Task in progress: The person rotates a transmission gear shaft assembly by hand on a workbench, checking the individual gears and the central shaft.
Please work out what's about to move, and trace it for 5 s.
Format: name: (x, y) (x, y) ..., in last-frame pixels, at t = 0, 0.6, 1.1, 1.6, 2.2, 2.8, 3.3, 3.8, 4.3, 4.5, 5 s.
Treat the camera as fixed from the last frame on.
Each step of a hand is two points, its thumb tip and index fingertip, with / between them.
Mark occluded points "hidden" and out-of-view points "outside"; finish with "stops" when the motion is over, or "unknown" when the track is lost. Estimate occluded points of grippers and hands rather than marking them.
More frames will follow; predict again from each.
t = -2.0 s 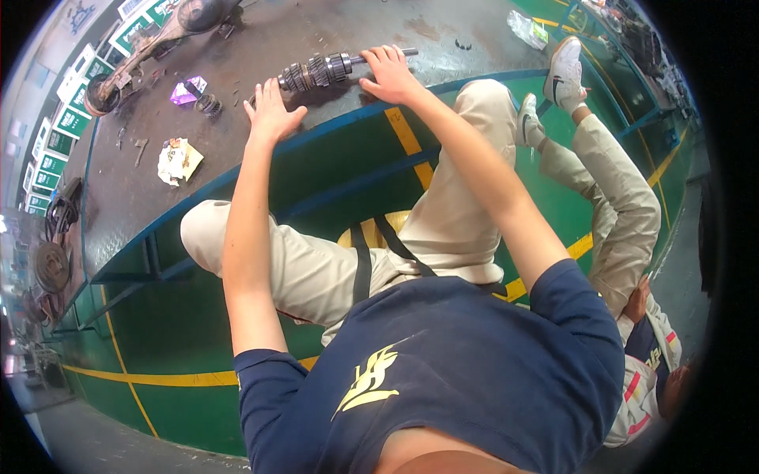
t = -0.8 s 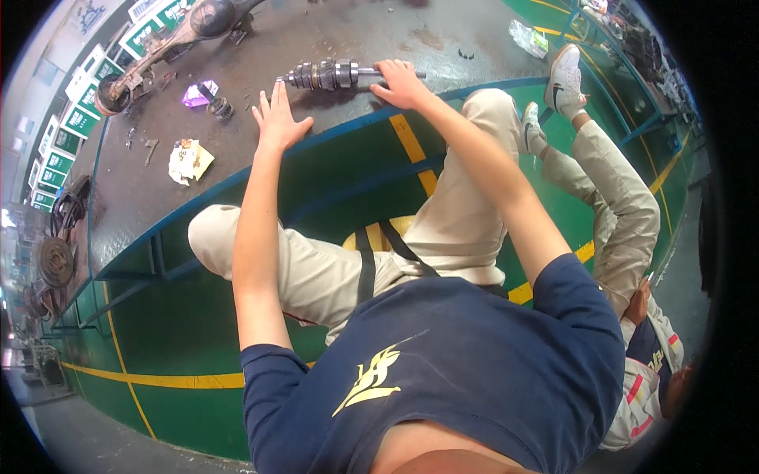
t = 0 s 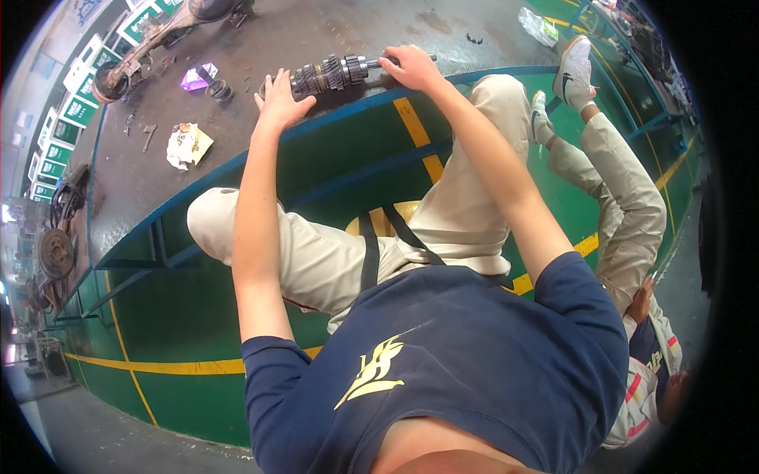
transmission gear shaft assembly: (339, 72) (335, 59) (339, 71) (333, 53) (336, 57) (341, 75) (334, 62) stops
left hand: (311, 101)/(285, 70) (309, 87)/(279, 61) (303, 103)/(280, 73) (307, 91)/(280, 60) (301, 97)/(284, 61) (304, 107)/(282, 69) (304, 97)/(274, 66) (305, 105)/(280, 74) (300, 107)/(277, 67) (297, 102)/(274, 64) (301, 114)/(280, 77)
right hand: (380, 60)/(389, 58) (369, 57)/(378, 40) (379, 71)/(380, 49) (374, 62)/(373, 33) (388, 66)/(380, 51) (397, 68)/(381, 55) (384, 60)/(372, 37) (387, 64)/(380, 48) (394, 65)/(374, 40) (389, 63)/(371, 37) (392, 66)/(379, 48)

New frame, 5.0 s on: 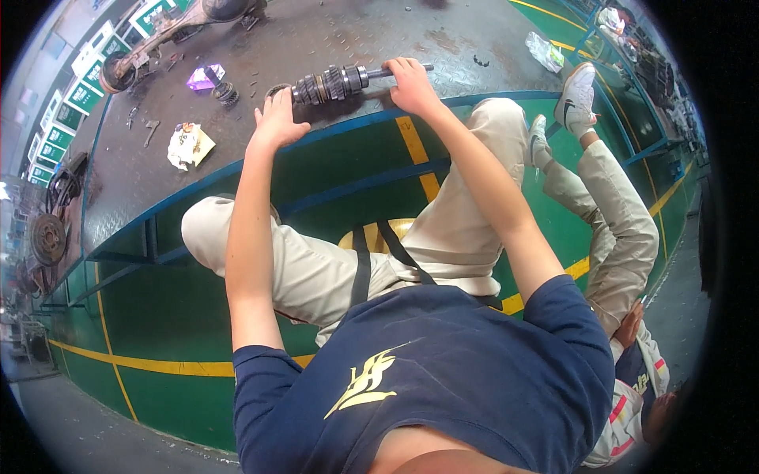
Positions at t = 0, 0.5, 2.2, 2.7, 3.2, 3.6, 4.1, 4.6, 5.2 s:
left hand: (303, 126)/(286, 87) (304, 118)/(287, 84) (297, 116)/(282, 82) (297, 129)/(283, 89) (300, 105)/(286, 73) (292, 112)/(280, 72) (291, 106)/(281, 76) (294, 102)/(277, 69) (296, 110)/(283, 81)
right hand: (396, 84)/(385, 65) (380, 80)/(378, 63) (394, 82)/(382, 62) (400, 86)/(381, 68) (393, 74)/(378, 54) (399, 83)/(387, 71) (386, 82)/(371, 65) (374, 72)/(368, 47) (384, 80)/(376, 66)

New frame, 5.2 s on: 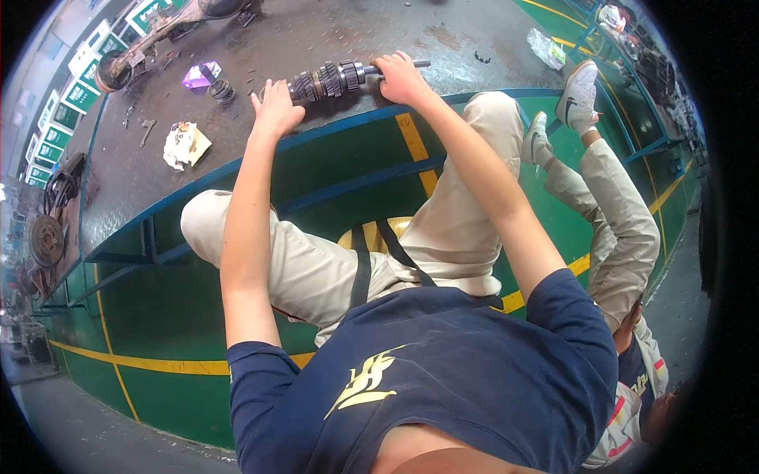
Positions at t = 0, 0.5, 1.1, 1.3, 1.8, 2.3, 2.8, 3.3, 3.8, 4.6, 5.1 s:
left hand: (293, 107)/(280, 78) (292, 107)/(276, 69) (288, 111)/(281, 80) (284, 112)/(279, 78) (287, 106)/(279, 71) (290, 119)/(284, 84) (292, 109)/(277, 72) (289, 122)/(281, 88) (311, 104)/(286, 68) (325, 118)/(291, 81) (313, 96)/(284, 70)
right hand: (382, 76)/(374, 62) (387, 76)/(370, 49) (393, 82)/(376, 63) (392, 81)/(375, 67) (387, 72)/(370, 50) (397, 82)/(375, 64) (390, 73)/(374, 47) (391, 76)/(379, 64) (400, 73)/(383, 47) (404, 82)/(387, 59) (385, 68)/(376, 46)

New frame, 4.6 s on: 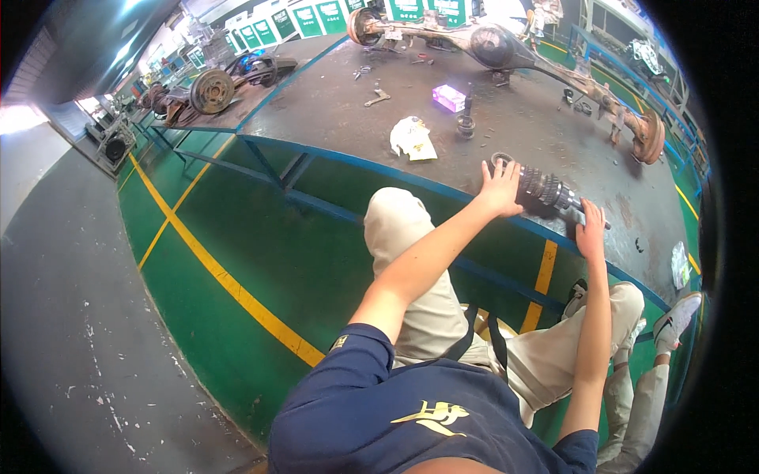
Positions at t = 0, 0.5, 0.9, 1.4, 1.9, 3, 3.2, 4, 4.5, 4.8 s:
transmission gear shaft assembly: (551, 192) (552, 179) (547, 191) (546, 184) (547, 183) (556, 184) (543, 176) (547, 181) (543, 188) (548, 188)
left hand: (519, 210)/(515, 163) (522, 187)/(515, 151) (509, 207)/(508, 161) (512, 188)/(508, 148) (505, 195)/(508, 154) (515, 175)/(522, 148) (499, 169)/(506, 141) (506, 180)/(511, 153) (498, 184)/(505, 160) (505, 179)/(513, 151)
right hand: (582, 225)/(582, 199) (577, 205)/(582, 183) (576, 222)/(577, 202) (576, 209)/(578, 188) (578, 215)/(579, 193) (575, 212)/(578, 203) (566, 205)/(570, 197) (572, 206)/(577, 199) (568, 218)/(572, 200) (564, 214)/(568, 191)

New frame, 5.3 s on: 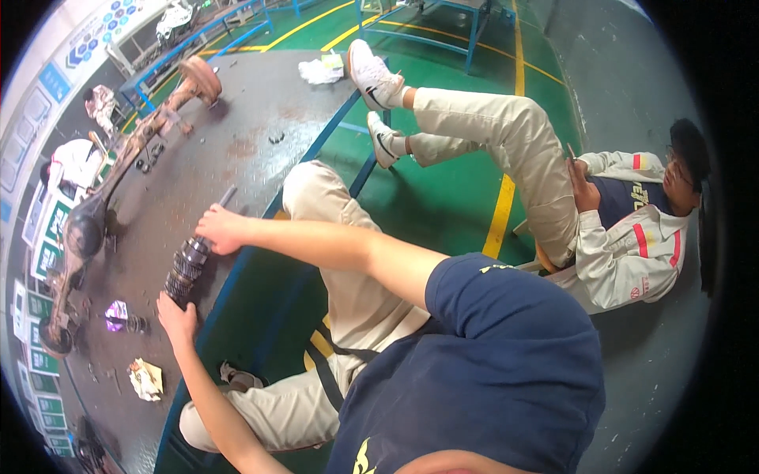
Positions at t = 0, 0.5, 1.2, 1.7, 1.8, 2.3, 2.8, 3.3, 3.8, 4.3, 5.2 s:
transmission gear shaft assembly: (192, 258) (195, 263) (199, 242) (211, 249) (206, 249) (191, 251) (197, 259) (191, 254) (207, 260) (194, 257) (195, 262)
left hand: (189, 306)/(163, 290) (201, 313)/(163, 295) (193, 282)/(170, 276) (202, 291)/(182, 283) (199, 294)/(177, 288) (195, 290)/(162, 281) (206, 309)/(173, 295) (196, 294)/(161, 283) (206, 311)/(175, 295) (195, 295)/(155, 283) (198, 305)/(166, 293)
right hand: (214, 247)/(204, 235) (221, 248)/(200, 239) (224, 223)/(208, 214) (239, 219)/(220, 214) (230, 223)/(211, 214) (220, 229)/(203, 215) (225, 232)/(203, 222) (221, 229)/(200, 219) (235, 235)/(216, 227) (219, 241)/(200, 221) (227, 230)/(209, 226)

